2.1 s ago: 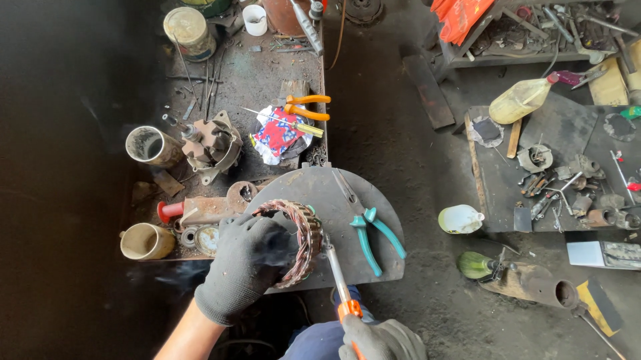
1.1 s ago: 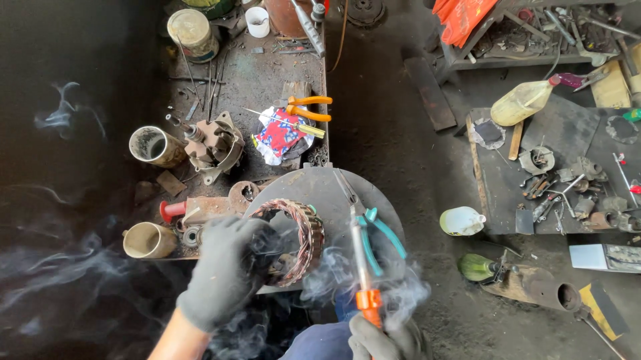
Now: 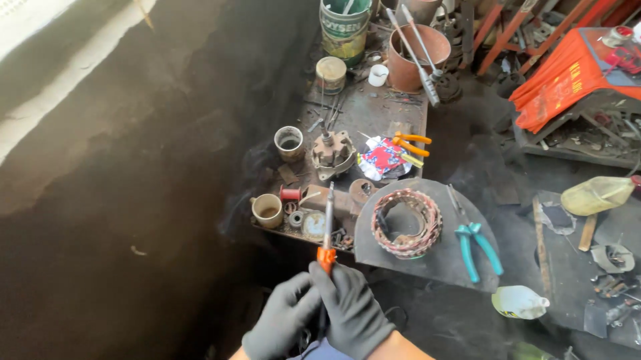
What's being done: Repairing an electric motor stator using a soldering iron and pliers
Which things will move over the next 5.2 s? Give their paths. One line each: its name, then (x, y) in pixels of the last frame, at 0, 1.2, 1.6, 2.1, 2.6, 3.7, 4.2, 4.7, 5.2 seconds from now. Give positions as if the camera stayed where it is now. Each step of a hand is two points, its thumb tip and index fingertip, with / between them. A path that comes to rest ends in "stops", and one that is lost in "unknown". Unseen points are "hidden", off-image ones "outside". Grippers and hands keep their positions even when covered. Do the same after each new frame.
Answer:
orange-handled soldering iron: (325, 257) (265, 200) stops
copper-wound stator ring: (407, 223) (407, 223) (407, 223) (406, 221) (409, 217) (415, 219) (425, 220) (433, 220) (423, 201)
left hand: (323, 284)/(324, 292) (262, 202)/(252, 218) (354, 221)/(340, 227) (383, 210)/(374, 221) (407, 195)/(389, 194) (402, 229)/(411, 215) (419, 211)/(416, 203) (429, 208)/(416, 206) (404, 162)/(404, 156)
right hand: (324, 301)/(314, 266) (431, 256)/(454, 229) (441, 233)/(442, 218) (420, 244)/(422, 223) (415, 264)/(418, 247) (421, 252)/(437, 234) (436, 250)/(451, 239) (434, 238)/(457, 220) (419, 211)/(425, 177)

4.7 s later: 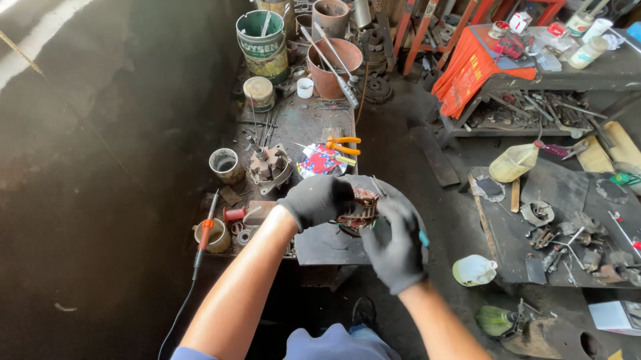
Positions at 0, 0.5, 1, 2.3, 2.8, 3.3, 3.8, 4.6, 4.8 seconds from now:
copper-wound stator ring: (354, 209) (344, 195) (352, 209) (357, 232) (356, 232) (354, 230) (355, 228) (360, 230) (361, 228)
left hand: (352, 200)/(343, 200) (317, 162)/(316, 157) (352, 217)/(345, 200) (385, 217)/(382, 202) (387, 213)/(384, 202) (384, 215)/(377, 209) (377, 221)/(366, 217) (372, 217)/(362, 221) (377, 214)/(365, 221)
right hand: (359, 225)/(373, 205) (344, 204)/(345, 173) (364, 204)/(352, 198) (380, 239)/(371, 239) (365, 254)/(369, 248) (368, 243)/(369, 243) (364, 242)/(368, 240) (371, 239)/(376, 245) (365, 236)/(374, 247)

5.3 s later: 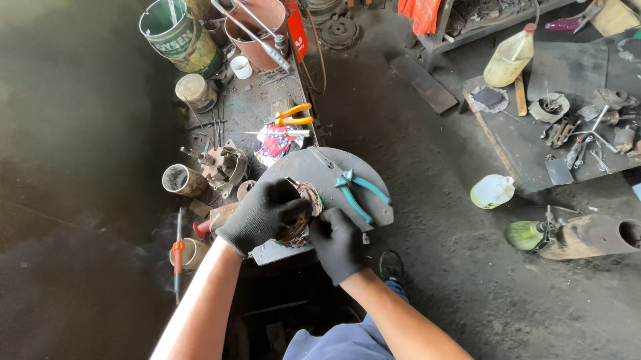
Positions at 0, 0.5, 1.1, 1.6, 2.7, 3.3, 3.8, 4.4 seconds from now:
left hand: (300, 212)/(297, 205) (305, 200)/(300, 205) (308, 200)/(299, 199) (309, 205)/(302, 205) (285, 199)/(286, 197) (262, 216)/(262, 211) (255, 215)/(253, 208) (287, 195)/(279, 181)
right hand: (313, 223)/(318, 223) (315, 220)/(314, 228) (312, 218)/(307, 214) (319, 221)/(319, 211) (311, 222)/(313, 221) (315, 223)/(313, 222) (314, 221)/(314, 221) (310, 227)/(320, 214)

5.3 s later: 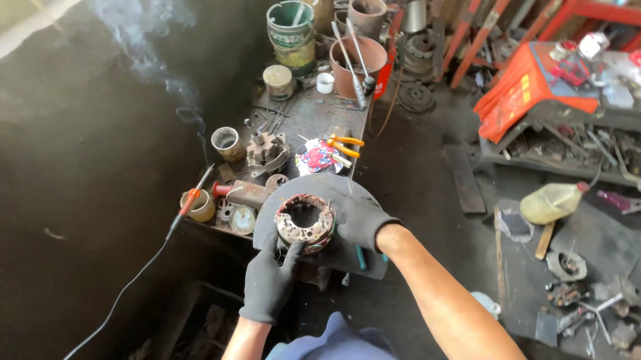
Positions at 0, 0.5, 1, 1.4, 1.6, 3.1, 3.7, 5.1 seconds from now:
copper-wound stator ring: (304, 223) (307, 213) (311, 210) (307, 212) (307, 211) (299, 200) (301, 203) (311, 208)
left hand: (300, 244)/(280, 225) (288, 202)/(288, 190) (270, 209)/(277, 202) (279, 197)/(288, 204) (282, 191)/(290, 201) (267, 220)/(288, 183) (274, 223)/(284, 198) (293, 199)/(294, 189)
right hand: (341, 219)/(327, 187) (310, 238)/(331, 214) (351, 216)/(358, 197) (328, 205)/(341, 200) (324, 211)/(336, 203) (311, 221)/(325, 191) (317, 226)/(327, 194) (340, 197)/(334, 176)

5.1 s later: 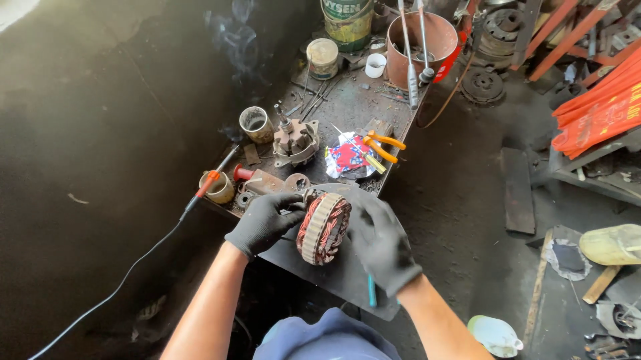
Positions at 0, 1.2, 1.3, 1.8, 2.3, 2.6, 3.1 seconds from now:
left hand: (304, 214)/(309, 201) (292, 213)/(302, 214) (296, 206)/(304, 213) (301, 206)/(303, 207) (312, 218)/(317, 209) (314, 222)/(318, 219) (316, 218)/(320, 215)
right hand: (356, 227)/(353, 203) (327, 243)/(341, 218) (323, 245)/(341, 216) (307, 245)/(324, 207) (330, 219)/(343, 205) (359, 213)/(348, 204) (373, 222)/(359, 206)

